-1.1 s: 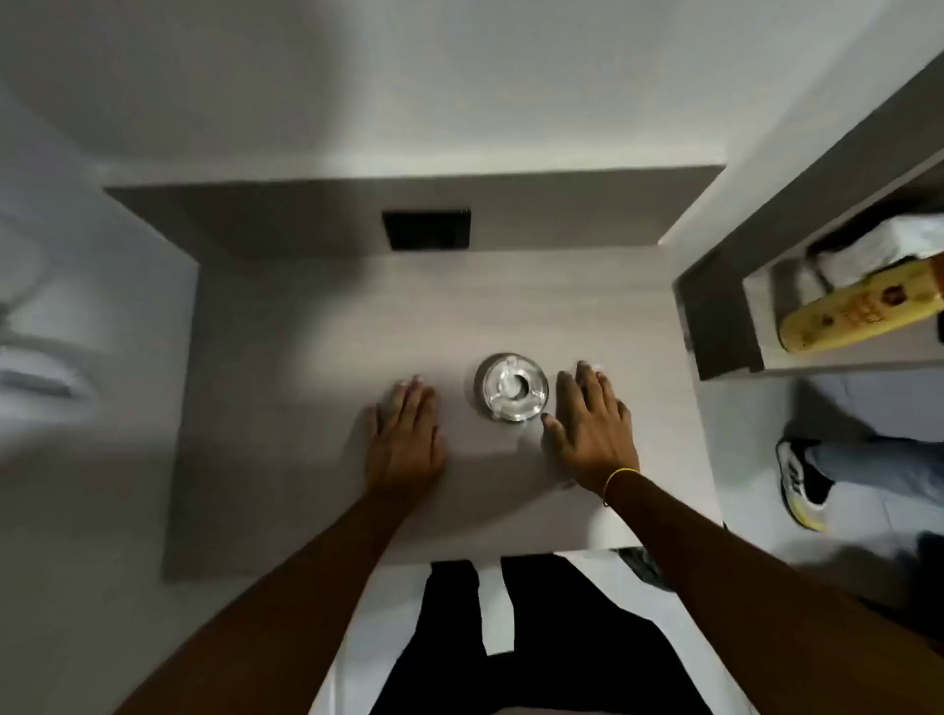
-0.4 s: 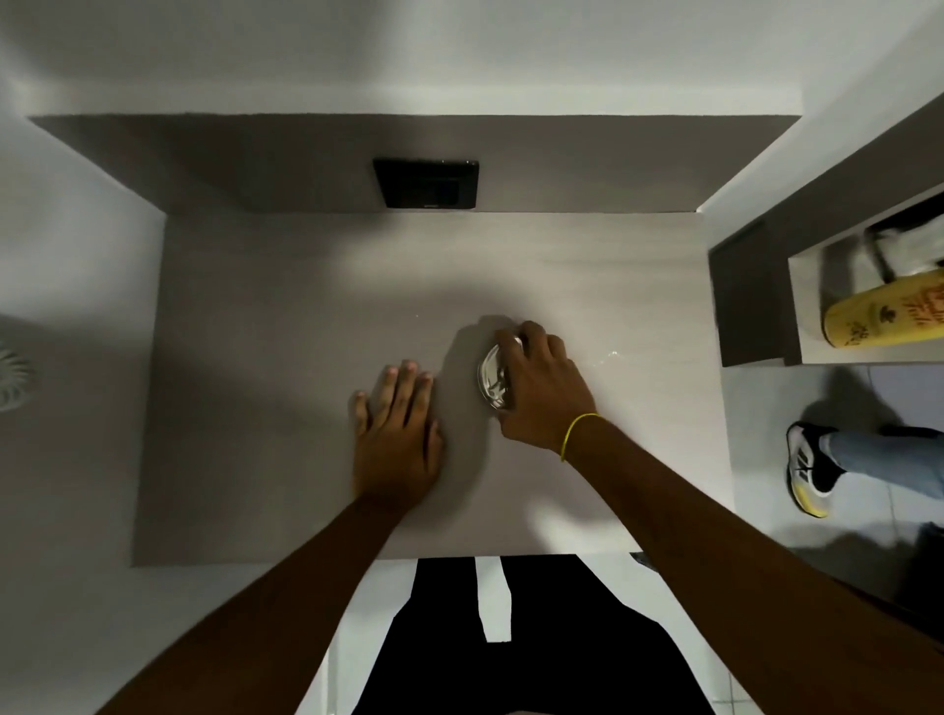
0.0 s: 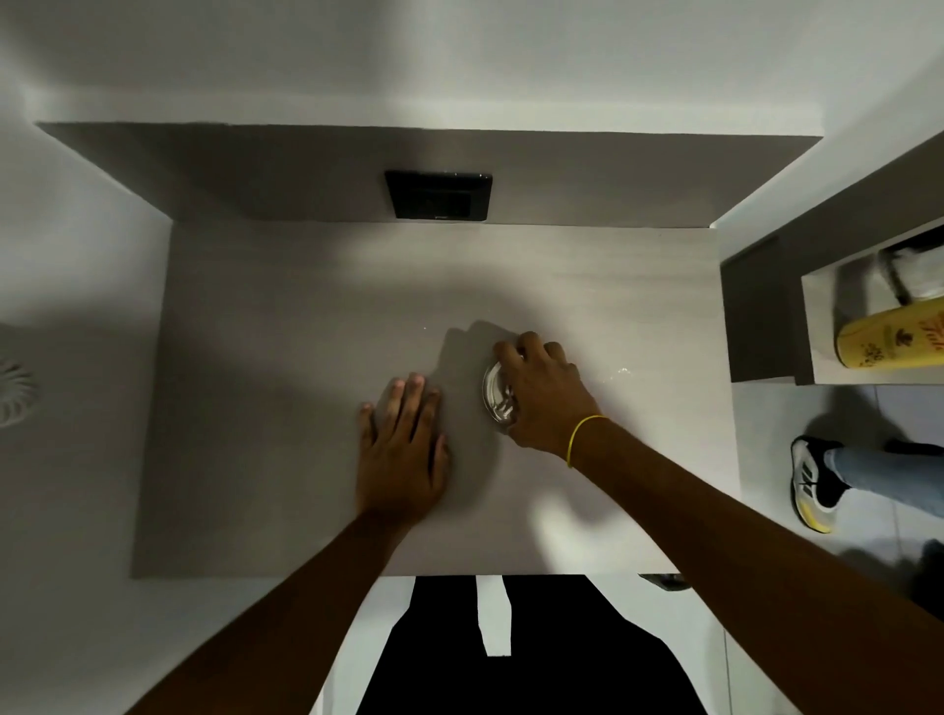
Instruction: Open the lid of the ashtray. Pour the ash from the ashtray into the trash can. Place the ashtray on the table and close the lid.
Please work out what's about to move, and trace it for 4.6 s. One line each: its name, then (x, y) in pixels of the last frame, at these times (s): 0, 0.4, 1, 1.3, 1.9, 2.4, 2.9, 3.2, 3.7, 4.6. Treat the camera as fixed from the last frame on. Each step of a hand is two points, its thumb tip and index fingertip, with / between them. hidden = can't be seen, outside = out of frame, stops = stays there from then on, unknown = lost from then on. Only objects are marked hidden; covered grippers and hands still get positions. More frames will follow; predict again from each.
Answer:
steel ashtray lid with center hole: (513, 391) (564, 365) (614, 358) stops
round steel ashtray bowl: hidden (520, 388) (520, 388) (515, 393) (776, 524) (768, 571) (731, 537) (721, 535) (714, 535) (707, 488)
left hand: (438, 438)/(426, 387) (437, 439)/(426, 390) (435, 441)/(427, 391) (434, 441)/(427, 389) (571, 499)/(602, 463) (566, 492)/(595, 456) (586, 498)/(601, 463) (597, 500)/(597, 466) (576, 496)/(604, 465) (539, 457)/(544, 408)
right hand: (508, 436)/(502, 352) (549, 411)/(563, 329) (583, 391)/(599, 346) (546, 411)/(546, 375) (775, 560)/(812, 530) (772, 580)/(808, 559) (732, 563)/(742, 523) (720, 557)/(729, 520) (716, 553)/(725, 525) (713, 511)/(733, 513)

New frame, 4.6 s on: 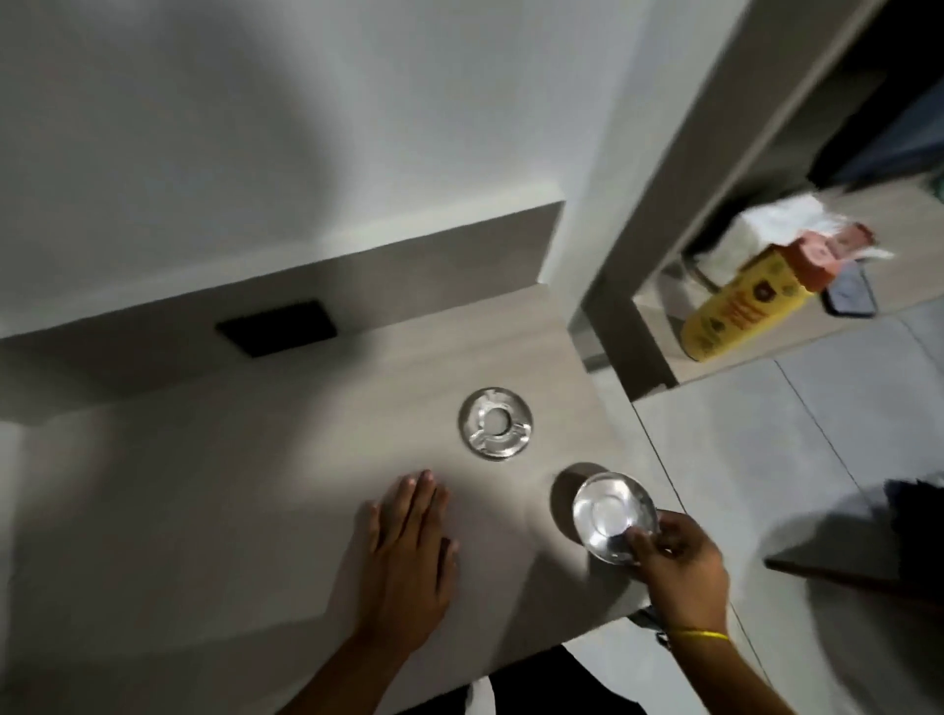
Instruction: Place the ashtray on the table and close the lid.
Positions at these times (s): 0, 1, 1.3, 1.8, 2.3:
steel ashtray lid with center hole: (496, 423) (489, 415) (481, 429) (401, 481) (405, 482)
round steel ashtray bowl: (614, 517) (411, 484) (411, 484) hidden hidden
left hand: (449, 546)/(441, 493) (327, 546)/(303, 505) stops
right hand: (627, 539)/(642, 534) (469, 461)/(466, 396) (455, 474)/(464, 405) (379, 528)/(374, 448) (392, 532)/(369, 452)

